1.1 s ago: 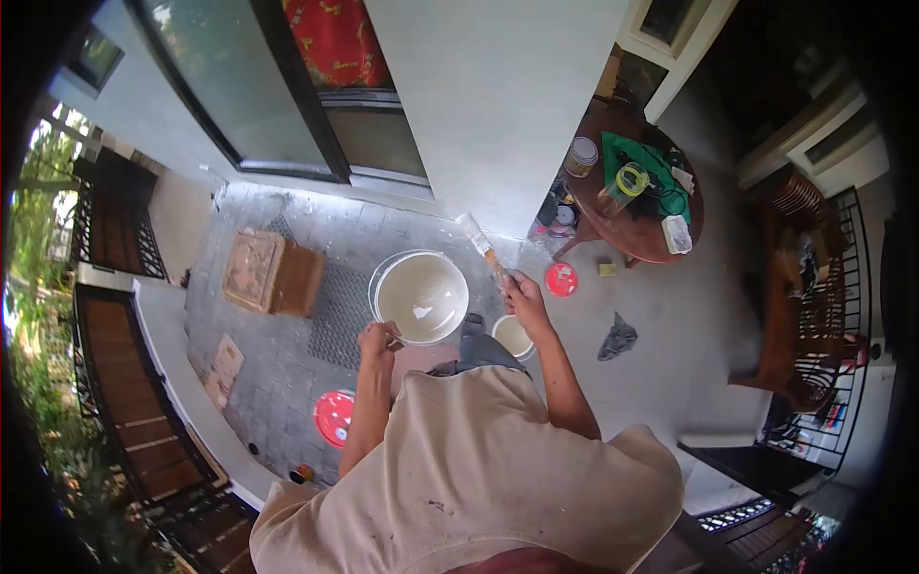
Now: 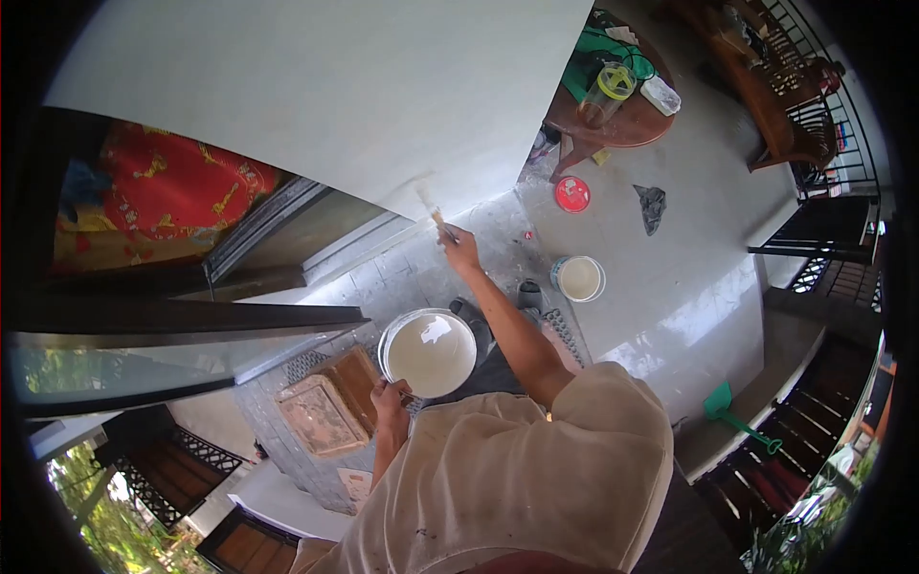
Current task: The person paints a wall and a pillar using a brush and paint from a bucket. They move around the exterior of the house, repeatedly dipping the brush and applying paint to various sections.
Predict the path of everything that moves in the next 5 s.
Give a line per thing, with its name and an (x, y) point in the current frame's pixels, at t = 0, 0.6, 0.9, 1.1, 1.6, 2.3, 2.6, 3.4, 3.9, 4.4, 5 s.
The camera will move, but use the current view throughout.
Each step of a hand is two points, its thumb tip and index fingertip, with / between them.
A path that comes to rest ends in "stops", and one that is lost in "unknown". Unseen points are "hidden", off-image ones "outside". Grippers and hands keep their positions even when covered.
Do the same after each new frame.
white paint bucket with handle: (429, 353) (419, 351) (420, 357) (422, 357) (415, 357) (410, 348) (414, 345) (438, 351) (531, 368) (522, 383) (499, 403)
paintbrush: (437, 217) (440, 210) (438, 216) (426, 206) (402, 209) (397, 212) (327, 183) (485, 387) (519, 373) (536, 400) (552, 395)
left hand: (406, 388)/(399, 374) (394, 382)/(390, 368) (395, 387)/(392, 375) (398, 387)/(394, 375) (393, 390)/(388, 377) (389, 378)/(385, 373) (392, 369)/(388, 363) (418, 375)/(410, 366) (502, 395)/(494, 384) (495, 409)/(487, 402) (482, 428)/(470, 424)
right hand: (441, 228)/(438, 231) (436, 221)/(433, 225) (438, 229)/(433, 237) (426, 218)/(422, 223) (410, 221)/(410, 233) (400, 223)/(400, 232) (342, 208)/(340, 217) (511, 388)/(515, 376) (532, 375)/(530, 366) (551, 401)/(561, 390) (573, 395)/(571, 394)

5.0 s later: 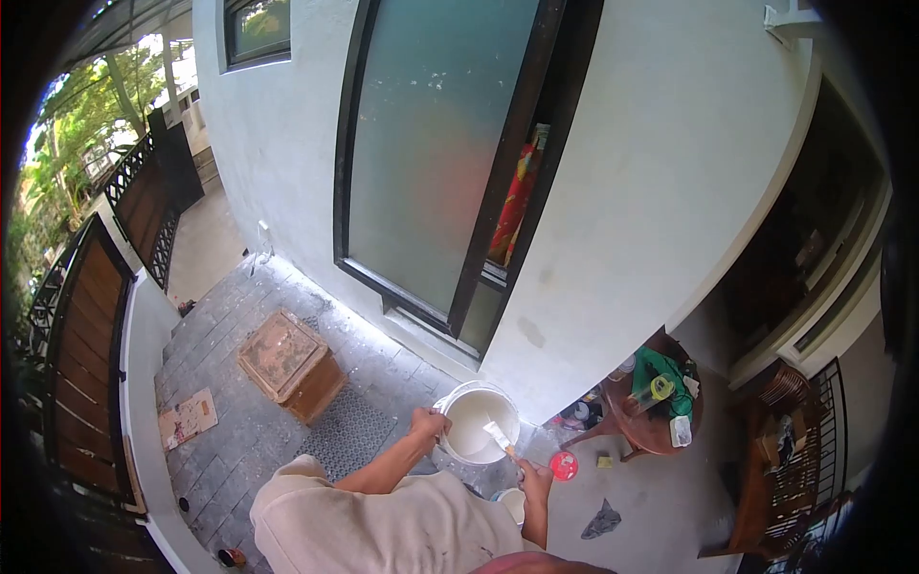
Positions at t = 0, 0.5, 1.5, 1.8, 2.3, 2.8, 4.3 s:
white paint bucket with handle: (478, 425) (481, 417) (500, 382) (494, 378) (491, 385) (482, 388) (470, 388)
paintbrush: (508, 449) (536, 430) (646, 131) (655, 105) (626, 129) (613, 140) (620, 64)
left hand: (449, 428)/(446, 419) (447, 420)/(447, 412) (474, 374)/(475, 366) (469, 366)/(472, 358) (465, 372)/(470, 365) (455, 377)/(459, 370) (446, 382)/(446, 373)
right hand: (520, 460)/(516, 462) (546, 444)/(538, 445) (650, 146)/(657, 140) (655, 123)/(662, 118) (629, 138)/(638, 135) (622, 140)/(631, 139) (617, 77)/(633, 82)

